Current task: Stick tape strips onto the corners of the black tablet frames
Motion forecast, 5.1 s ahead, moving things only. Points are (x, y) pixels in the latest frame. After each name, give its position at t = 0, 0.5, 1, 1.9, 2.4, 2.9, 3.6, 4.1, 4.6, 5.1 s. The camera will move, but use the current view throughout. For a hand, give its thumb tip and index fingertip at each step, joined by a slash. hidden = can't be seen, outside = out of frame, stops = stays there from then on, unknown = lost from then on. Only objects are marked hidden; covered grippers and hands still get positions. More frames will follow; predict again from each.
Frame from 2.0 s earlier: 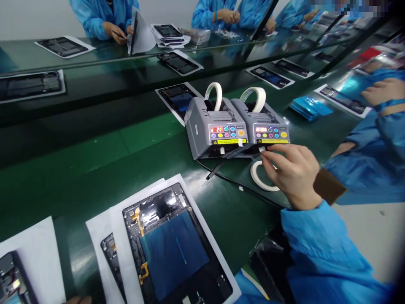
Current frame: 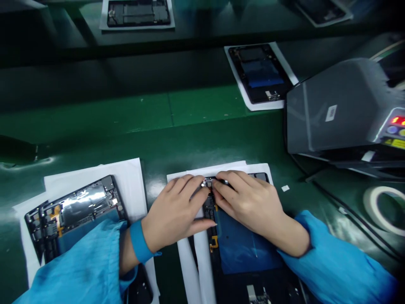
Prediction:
black tablet frame on white sheet: (246, 243) (254, 250) (283, 268) (216, 299) outside outside hidden hidden hidden hidden
black tablet frame on white sheet: (82, 221) (82, 221) (82, 221) (82, 221) (99, 265) (105, 264) (252, 234) (255, 226) stops
black tablet frame on white sheet: (34, 230) (34, 230) (34, 230) hidden hidden hidden (188, 167) (199, 168) stops
small white tape strip: (209, 183) (217, 190) hidden hidden hidden hidden hidden hidden hidden hidden
left hand: (216, 224)/(207, 192) (198, 181)/(193, 184) (273, 219)/(274, 184) outside unknown
right hand: (219, 187)/(216, 185) (267, 213)/(269, 189) (292, 221)/(301, 188) unknown

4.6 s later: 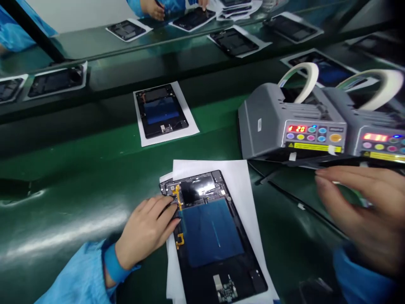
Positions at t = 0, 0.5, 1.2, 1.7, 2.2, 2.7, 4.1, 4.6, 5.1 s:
small white tape strip: hidden (330, 145) (230, 186) (234, 187) (234, 187) (223, 180) (227, 186) hidden hidden
small white tape strip: hidden hidden hidden hidden hidden hidden (275, 205) (177, 188) (175, 191)
left hand: (176, 219)/(177, 208) (173, 212)/(178, 203) (227, 196)/(219, 196) (224, 189)/(220, 192) (218, 202)/(221, 189) (219, 202)/(219, 194) (175, 215)/(174, 198) (177, 220)/(178, 197) (177, 220)/(178, 198)
right hand: (305, 182)/(310, 181) (326, 157)/(332, 148) (236, 193)/(225, 183) (235, 197)/(223, 185) (235, 190)/(229, 181) (228, 185)/(226, 182) (266, 220)/(259, 214) (182, 189)/(180, 188) (179, 192)/(178, 189)

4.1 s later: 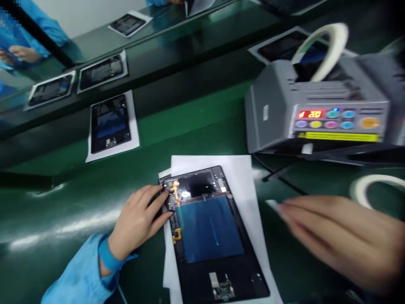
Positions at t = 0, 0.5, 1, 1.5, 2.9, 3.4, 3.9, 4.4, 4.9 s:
black tablet frame on white sheet: (212, 232) (212, 232) (212, 232) (208, 235) (61, 231) stops
black tablet frame on white sheet: (111, 123) (111, 123) (111, 123) (111, 123) (72, 137) (128, 177) (203, 230) stops
small white tape strip: (273, 205) (173, 183) (171, 187) (174, 185) hidden hidden hidden hidden hidden
small white tape strip: hidden hidden hidden hidden hidden outside (268, 172) (189, 180) (168, 181)
left hand: (169, 210)/(168, 194) (172, 215)/(174, 192) (172, 215)/(174, 194) (173, 172)/(173, 173) (76, 162)/(78, 163) unknown
right hand: (262, 221)/(254, 214) (177, 185)/(176, 184) (175, 187)/(175, 185) (205, 208)/(197, 195) (222, 199)/(211, 192) (383, 173)/outside unknown

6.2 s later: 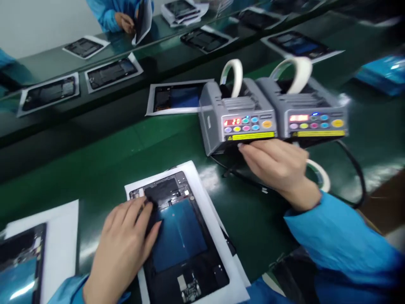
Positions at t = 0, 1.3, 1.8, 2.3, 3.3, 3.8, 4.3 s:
black tablet frame on white sheet: (177, 236) (177, 236) (177, 236) (177, 236) (177, 236) (177, 236) (180, 245)
small white tape strip: (240, 146) (190, 207) (190, 210) (190, 208) (182, 189) (182, 191) (183, 197)
left hand: (158, 221)/(153, 204) (182, 194)/(183, 196) (181, 196)/(183, 196) (181, 197)/(183, 197) (180, 197)/(182, 200) (181, 196)/(183, 198) (131, 190)/(129, 200)
right hand: (245, 155)/(242, 155) (192, 205)/(186, 191) (193, 207)/(186, 193) (192, 206)/(186, 194) (186, 189)/(186, 186) (184, 193)/(187, 194) (194, 210)/(184, 197)

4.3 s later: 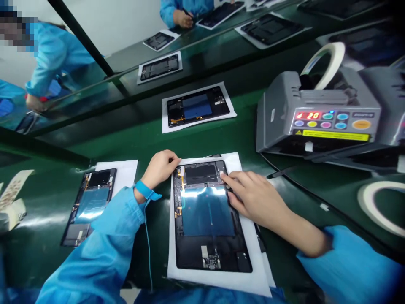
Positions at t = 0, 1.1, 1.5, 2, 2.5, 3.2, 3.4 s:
black tablet frame on white sheet: (208, 215) (94, 205) stops
black tablet frame on white sheet: (197, 106) (172, 114) (192, 164) (206, 218) stops
small white tape strip: hidden hidden hidden (306, 144) (203, 176) (223, 174) (225, 172)
left hand: (178, 157)/(175, 163) (108, 225)/(118, 204) (187, 174)/(189, 173) (176, 210)/(166, 223) (186, 190)/(185, 176) (192, 187)/(194, 178) (218, 182)/(214, 182)
right hand: (230, 190)/(222, 176) (192, 127)/(195, 121) (196, 206)/(199, 202) (312, 150)/(309, 145) (205, 177)/(203, 175) (228, 175)/(225, 171) (230, 173)/(227, 170)

